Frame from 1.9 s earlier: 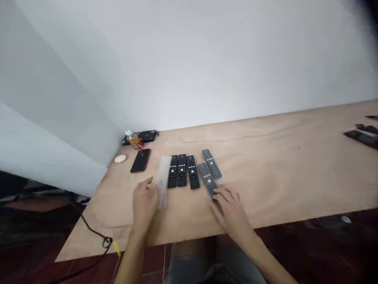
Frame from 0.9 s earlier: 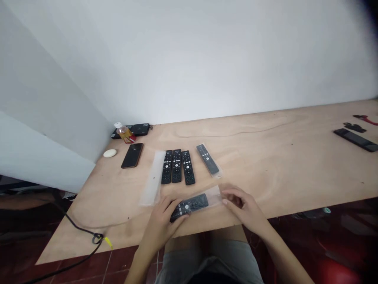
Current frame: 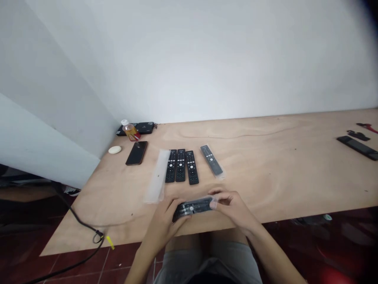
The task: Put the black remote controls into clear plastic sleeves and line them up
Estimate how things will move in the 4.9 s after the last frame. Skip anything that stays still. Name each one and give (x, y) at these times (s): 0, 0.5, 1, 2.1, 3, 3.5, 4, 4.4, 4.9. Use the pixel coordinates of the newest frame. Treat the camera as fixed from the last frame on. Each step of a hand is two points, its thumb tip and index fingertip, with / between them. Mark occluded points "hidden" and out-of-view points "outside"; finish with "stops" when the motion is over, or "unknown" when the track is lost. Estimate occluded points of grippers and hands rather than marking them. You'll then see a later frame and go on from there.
black remote control: (194, 207) (194, 208) (200, 208) (201, 164) stops
black remote control: (211, 160) (211, 160) (211, 160) (211, 160) (211, 160) (223, 168) (231, 178) (222, 208) (198, 205)
clear plastic sleeve: (197, 206) (200, 207) (201, 207) (193, 219) (165, 191) (159, 176) (158, 174) stops
clear plastic sleeve: (212, 163) (212, 163) (212, 163) (212, 163) (212, 163) (225, 169) (232, 179) (222, 208) (202, 204)
left hand: (187, 215)/(186, 203) (187, 215)/(186, 205) (186, 214)/(184, 208) (176, 218)/(178, 212) (162, 186)/(152, 172) (165, 169)/(166, 160) (166, 165)/(167, 158) (200, 217)/(205, 195) (189, 212)/(191, 200)
right hand: (210, 204)/(211, 205) (215, 200)/(213, 203) (222, 203)/(222, 202) (205, 182)/(204, 178) (204, 192)/(200, 183) (230, 188)/(226, 178) (236, 191)/(234, 188) (234, 220)/(229, 214) (227, 202)/(224, 199)

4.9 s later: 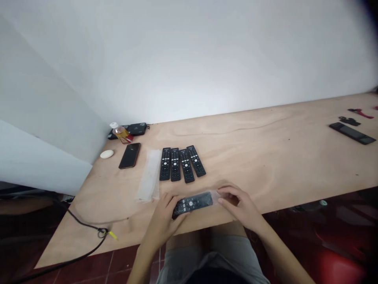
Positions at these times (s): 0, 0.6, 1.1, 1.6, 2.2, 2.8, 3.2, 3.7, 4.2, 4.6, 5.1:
black remote control: (193, 204) (190, 203) (228, 188) (215, 161) (206, 158) stops
black remote control: (165, 163) (165, 163) (165, 163) (165, 163) (165, 163) (165, 163) (165, 163) (165, 163) (171, 195) (200, 207) (197, 203)
clear plastic sleeve: (197, 202) (194, 202) (194, 201) (198, 207) (200, 212) (186, 202) (145, 179) (150, 175) stops
left hand: (185, 211)/(186, 199) (181, 208)/(183, 198) (185, 211)/(181, 204) (185, 210)/(184, 204) (181, 203)/(181, 206) (175, 199)/(168, 185) (150, 165)/(141, 148) (144, 174)/(142, 166) (150, 198)/(154, 195) (192, 223)/(191, 204) (190, 208)/(193, 204)
right hand: (222, 198)/(219, 195) (207, 202)/(204, 200) (247, 185)/(245, 181) (222, 165)/(225, 165) (217, 196)/(215, 197) (204, 205)/(206, 210) (199, 209)/(196, 211) (186, 202)/(179, 193) (177, 225)/(171, 215) (219, 210)/(207, 204) (210, 197)/(206, 195)

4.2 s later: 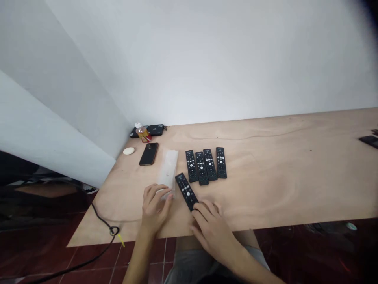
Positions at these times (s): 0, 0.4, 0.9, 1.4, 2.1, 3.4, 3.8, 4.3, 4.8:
black remote control: (188, 194) (216, 209) (213, 204) (214, 202) (214, 201) (218, 199) (223, 208) (227, 203) (228, 202)
clear plastic sleeve: (167, 174) (167, 174) (167, 174) (167, 174) (167, 174) (167, 174) (179, 180) (184, 184) (192, 185)
left hand: (169, 194)/(172, 191) (207, 224)/(207, 205) (206, 208)/(208, 205) (202, 204)/(206, 194) (195, 206)/(198, 192) (162, 194)/(166, 188) (193, 199)/(195, 196) (196, 211)/(208, 200) (212, 208)/(215, 189)
right hand: (192, 224)/(187, 214) (235, 215)/(223, 207) (227, 200)/(221, 197) (229, 196)/(222, 193) (229, 195)/(223, 195) (225, 207)/(219, 194) (232, 203)/(228, 205) (234, 197)/(234, 207) (235, 193)/(237, 206)

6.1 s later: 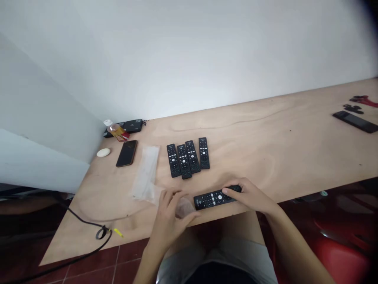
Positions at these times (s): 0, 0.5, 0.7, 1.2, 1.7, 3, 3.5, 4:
black remote control: (217, 197) (221, 192) (221, 196) (217, 196) (219, 192) (218, 197) (223, 189) (218, 196)
clear plastic sleeve: (175, 202) (175, 187) (174, 187) (175, 186) (176, 187) (173, 188) (175, 196) (173, 189)
left hand: (197, 211)/(190, 195) (189, 204)/(190, 197) (190, 205)/(191, 199) (191, 207)/(197, 201) (191, 204)/(189, 201) (191, 208)/(195, 200) (188, 204)/(191, 204) (192, 203)/(193, 198)
right hand: (222, 190)/(220, 193) (226, 198)/(221, 182) (227, 202)/(221, 189) (222, 203)/(218, 192) (223, 200)/(220, 189) (222, 204)/(218, 191) (227, 196)/(223, 184) (222, 205)/(218, 192)

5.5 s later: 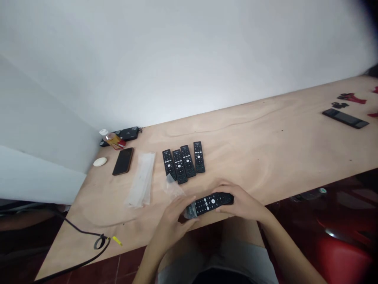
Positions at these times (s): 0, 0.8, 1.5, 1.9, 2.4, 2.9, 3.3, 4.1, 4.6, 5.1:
black remote control: (210, 204) (211, 200) (213, 202) (215, 202) (214, 205) (212, 199) (217, 201) (218, 190) stops
clear plastic sleeve: (178, 193) (181, 189) (176, 202) (176, 211) (177, 212) (175, 198) (180, 193) (176, 194) (177, 201) (174, 213)
left hand: (198, 217)/(198, 198) (199, 212)/(198, 194) (188, 213)/(192, 205) (190, 217)/(193, 201) (199, 217)/(198, 208) (192, 207)/(186, 207) (191, 204)/(190, 210) (188, 210)/(186, 201) (183, 209)/(188, 209) (181, 211)/(187, 207)
right hand: (214, 213)/(210, 198) (214, 207)/(208, 194) (219, 210)/(213, 195) (222, 209)/(215, 194) (220, 208)/(212, 199) (218, 203)/(209, 192) (221, 209)/(214, 196) (191, 208)/(188, 216) (194, 206)/(192, 210) (196, 209)/(193, 210)

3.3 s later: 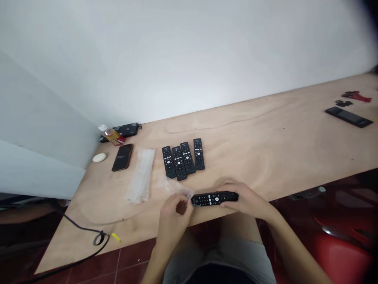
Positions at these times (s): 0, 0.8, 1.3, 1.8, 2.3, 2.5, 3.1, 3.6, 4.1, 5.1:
black remote control: (215, 198) (216, 187) (216, 187) (216, 187) (215, 187) (216, 188) (215, 195) (214, 199) (203, 199) (188, 205)
clear plastic sleeve: (178, 190) (175, 190) (175, 198) (172, 210) (171, 208) (171, 206) (165, 212) (170, 209) (170, 207) (198, 206)
left hand: (189, 200)/(188, 207) (186, 207)/(185, 198) (181, 206)/(186, 206) (180, 208)/(186, 204) (176, 199)/(181, 199) (175, 197)/(180, 194) (190, 199)/(190, 199) (192, 204)/(193, 199) (197, 207)/(196, 189) (189, 213)/(195, 203)
right hand: (220, 206)/(213, 193) (189, 205)/(186, 213) (192, 203)/(191, 207) (194, 206)/(191, 207) (214, 193)/(211, 177) (219, 193)/(213, 181) (224, 201)/(210, 190) (223, 205)/(207, 192) (210, 205)/(201, 182) (221, 185)/(217, 181)

